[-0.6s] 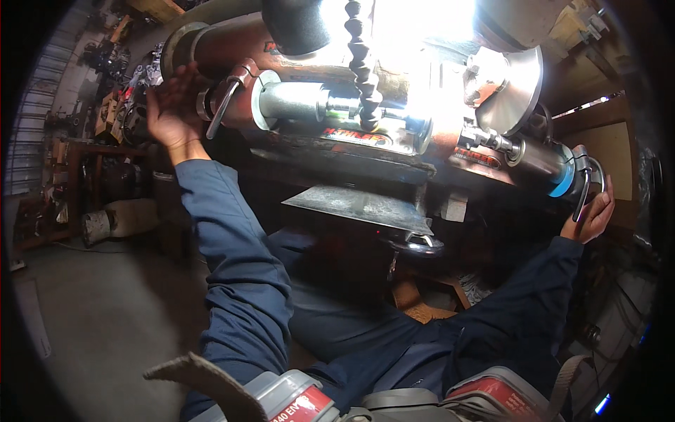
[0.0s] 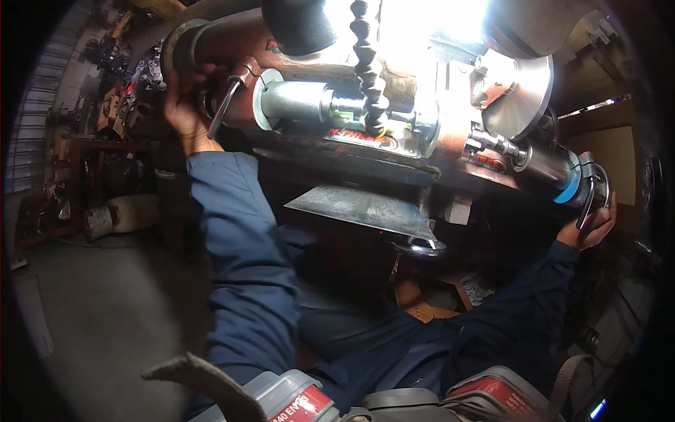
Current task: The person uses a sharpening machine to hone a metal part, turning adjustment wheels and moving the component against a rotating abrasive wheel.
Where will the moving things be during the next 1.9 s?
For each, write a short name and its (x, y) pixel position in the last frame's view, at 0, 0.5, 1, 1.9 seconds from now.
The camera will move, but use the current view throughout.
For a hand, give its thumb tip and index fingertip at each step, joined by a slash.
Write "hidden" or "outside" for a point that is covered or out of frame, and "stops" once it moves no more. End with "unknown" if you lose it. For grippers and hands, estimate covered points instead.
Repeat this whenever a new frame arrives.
right hand: (608, 213)/(612, 195) (608, 213)/(612, 194) (612, 187)/(611, 173) (595, 149)/(592, 160)

